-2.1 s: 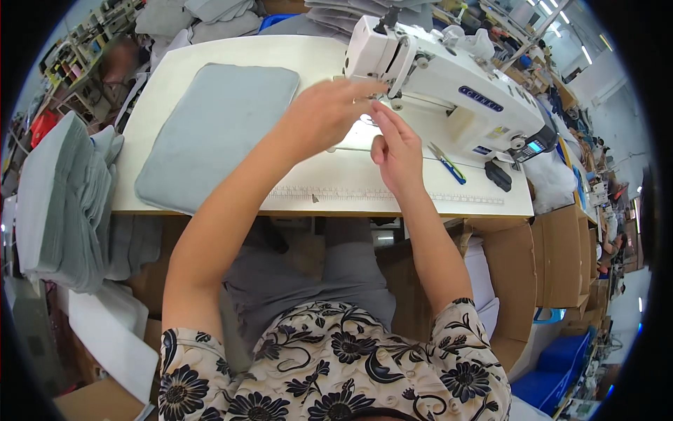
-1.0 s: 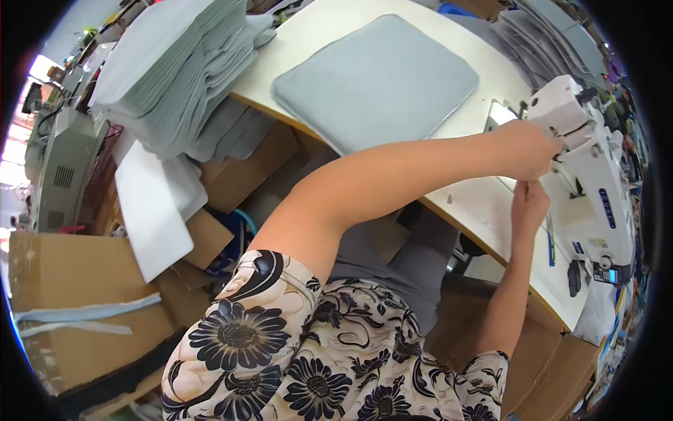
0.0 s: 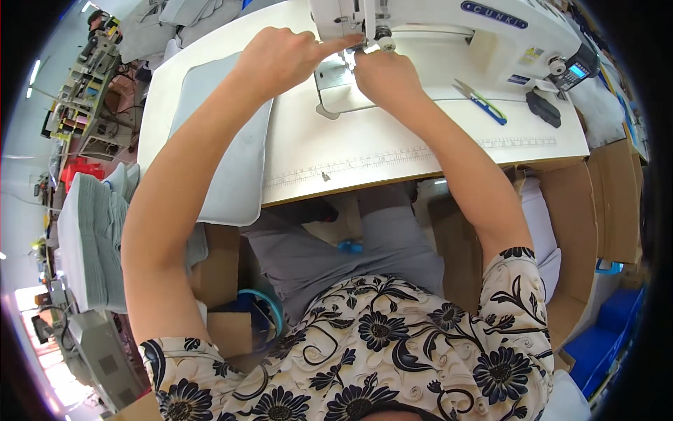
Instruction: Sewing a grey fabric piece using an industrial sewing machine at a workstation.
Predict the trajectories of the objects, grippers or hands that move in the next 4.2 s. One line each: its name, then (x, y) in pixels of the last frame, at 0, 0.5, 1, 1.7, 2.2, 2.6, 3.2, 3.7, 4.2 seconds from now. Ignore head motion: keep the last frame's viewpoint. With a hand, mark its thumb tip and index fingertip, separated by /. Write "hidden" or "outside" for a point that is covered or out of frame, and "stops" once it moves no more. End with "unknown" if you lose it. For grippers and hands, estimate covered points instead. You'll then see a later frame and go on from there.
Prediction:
blue and green thread snips: (482, 102) (482, 102) (482, 102) (482, 102) (477, 89) (403, 190) (406, 172) (469, 107) (481, 112)
left hand: (308, 50)/(362, 38) (324, 81)/(347, 60) (341, 59)/(345, 65) (390, 116)/(395, 114) (367, 147)/(370, 143) (367, 133)/(369, 126) (356, 136)/(357, 132) (326, 109)/(325, 109) (337, 73)/(334, 74)
right hand: (364, 70)/(366, 73) (335, 88)/(336, 97) (356, 104)/(348, 102) (427, 139)/(414, 127) (475, 94)/(475, 84) (411, 164)/(376, 185) (403, 153)/(384, 178) (455, 109)/(468, 96) (384, 99)/(378, 91)

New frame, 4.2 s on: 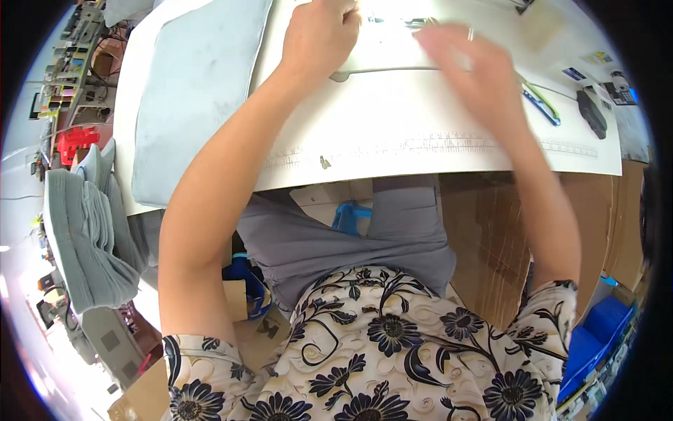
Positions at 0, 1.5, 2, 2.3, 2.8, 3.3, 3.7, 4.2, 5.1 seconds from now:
light grey padded fabric panel: (198, 89) (198, 89) (198, 89) (198, 89) (198, 89) (212, 114) (285, 131) (277, 121) (295, 134)
left hand: (351, 20)/(347, 21) (350, 23)/(343, 25) (362, 48)/(366, 26) (399, 102)/(414, 87) (328, 66)/(329, 41) (245, 93)/(250, 66) (359, 80)/(358, 53) (339, 45)/(342, 25) (173, 213)/(183, 215)
right hand: (416, 58)/(407, 47) (375, 18)/(383, 18) (393, 37)/(395, 34) (403, 44)/(392, 36) (421, 42)/(420, 38) (485, 31)/(481, 22) (406, 101)/(388, 89) (393, 110)/(371, 96) (395, 76)/(381, 67)

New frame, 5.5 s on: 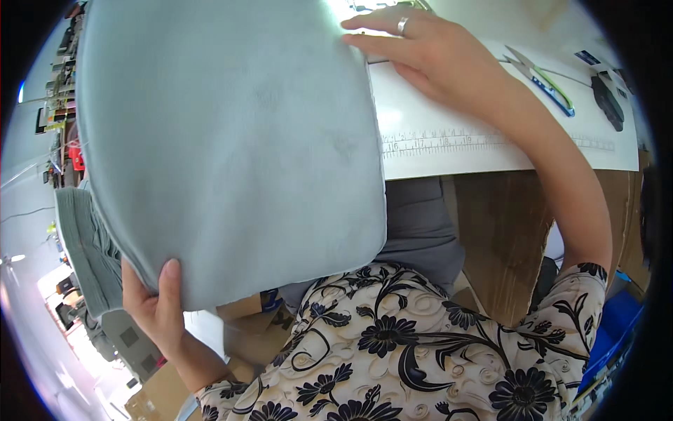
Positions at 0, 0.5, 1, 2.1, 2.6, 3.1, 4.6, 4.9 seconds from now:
light grey padded fabric panel: (237, 132) (221, 145) (234, 119) (229, 71) (225, 44) (219, 26) hidden hidden
left hand: (168, 260)/(143, 230) (174, 299)/(149, 266) (160, 259)/(137, 230) (145, 198)/(124, 171) (141, 136)/(124, 113) (149, 80)/(134, 63) unknown
right hand: (387, 52)/(360, 37) (382, 64)/(358, 52) (392, 49)/(363, 33) (394, 50)/(373, 40) (398, 55)/(377, 45) (397, 57)/(377, 45) (336, 96)/(325, 90) (331, 90)/(324, 84)

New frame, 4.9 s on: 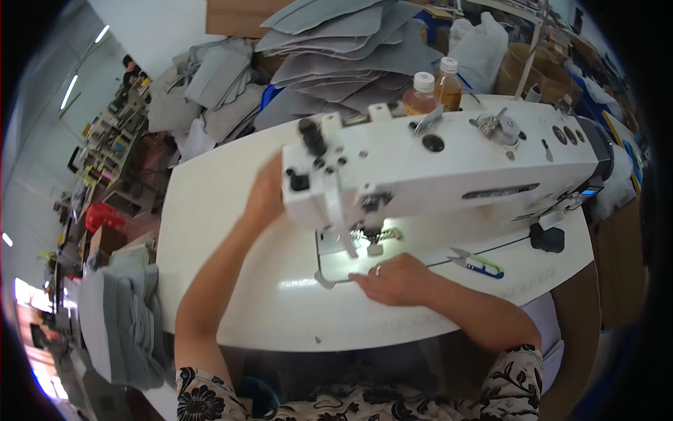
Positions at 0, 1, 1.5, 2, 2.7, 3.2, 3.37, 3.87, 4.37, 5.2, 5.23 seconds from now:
plain light grey fabric piece: hidden (107, 284) (86, 308) (240, 193) (279, 263) (282, 260) (282, 260) (268, 294) (317, 344) stops
white foam sheet: hidden outside outside outside outside (184, 412) (186, 410) (211, 382) (279, 303) (288, 299) (288, 301)
left hand: (280, 177)/(279, 159) (111, 311)/(114, 312) (56, 243)/(51, 232) (139, 216)/(148, 208) (285, 278)/(278, 265) (188, 379)/(176, 383) (186, 383)/(176, 383) (104, 392)/(91, 385) (276, 332)/(286, 323) (323, 309)/(315, 271) (323, 309)/(315, 272)
right hand: (358, 286)/(354, 282) (400, 231)/(386, 226) (397, 234)/(385, 228) (409, 284)/(394, 276) (339, 266)/(326, 244) unknown

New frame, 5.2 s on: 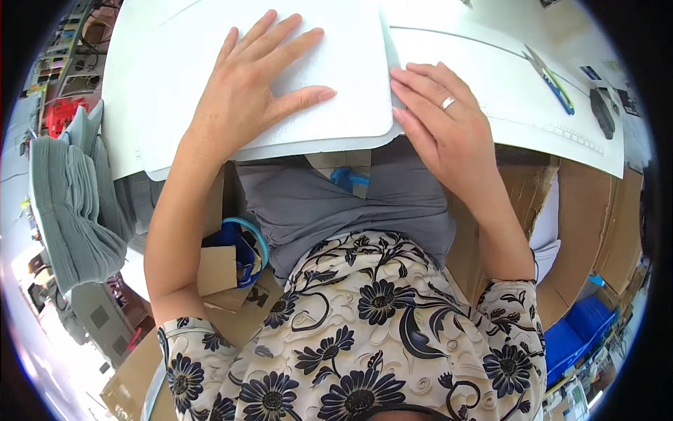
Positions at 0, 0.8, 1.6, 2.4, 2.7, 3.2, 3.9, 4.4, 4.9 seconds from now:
plain light grey fabric piece: (316, 147) (316, 147) (316, 147) (316, 147) (316, 147) (316, 147) (316, 147) (316, 147) (328, 124)
white foam sheet: (268, 74) (215, 38) (215, 38) (215, 38) (215, 38) (215, 38) (215, 38) (215, 38) (335, 33)
grey fabric piece with stitched strap: hidden hidden hidden (496, 295) (232, 142) (205, 75) (191, 80) (190, 77) (209, 82)
left hand: (325, 96)/(317, 37) (204, 57)/(209, 39) (207, 52)/(215, 28) (444, 276)/(508, 143) (74, 144)/(67, 105) outside (257, 138)/(263, 72) (225, 116)/(249, 81) (235, 170)/(257, 143)
right hand: (403, 113)/(400, 87) (518, 194)/(528, 185) (501, 205)/(504, 208) (543, 395)/(560, 359) (381, 48)/(367, 42) (332, 86)/(324, 54) (315, 98)/(314, 58) (322, 101)/(322, 61) (337, 121)/(324, 78)

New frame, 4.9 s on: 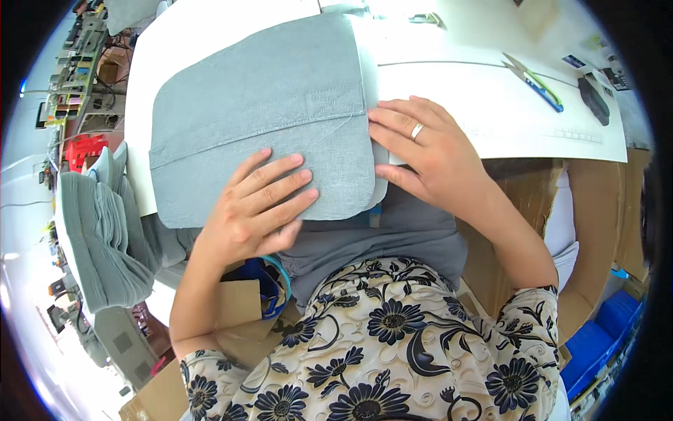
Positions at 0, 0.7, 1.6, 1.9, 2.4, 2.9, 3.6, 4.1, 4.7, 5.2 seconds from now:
plain light grey fabric piece: (379, 174) (393, 151) (398, 192) (395, 193) (397, 183) (398, 185) hidden hidden hidden hidden
grey fabric piece with stitched strap: (265, 128) (276, 145) (282, 174) (280, 174) (281, 175) (283, 174) (287, 168) (288, 150) (290, 132) (298, 134)
left hand: (290, 210)/(313, 187) (331, 56)/(315, 24) (341, 49)/(327, 47) (348, 56)/(329, 60) (346, 57)/(329, 61) (358, 55)/(356, 48) (360, 55)/(354, 47) (359, 41)/(349, 34) (368, 32)/(354, 23) (351, 23)/(335, 10)
right hand: (382, 168)/(372, 131) (383, 54)/(389, 40) (383, 57)/(375, 45) (384, 56)/(372, 43) (369, 60)/(371, 59) (371, 65)/(374, 72) (400, 115)/(389, 101) (399, 103)/(387, 87) (401, 91)/(390, 75) (403, 77)/(395, 63)

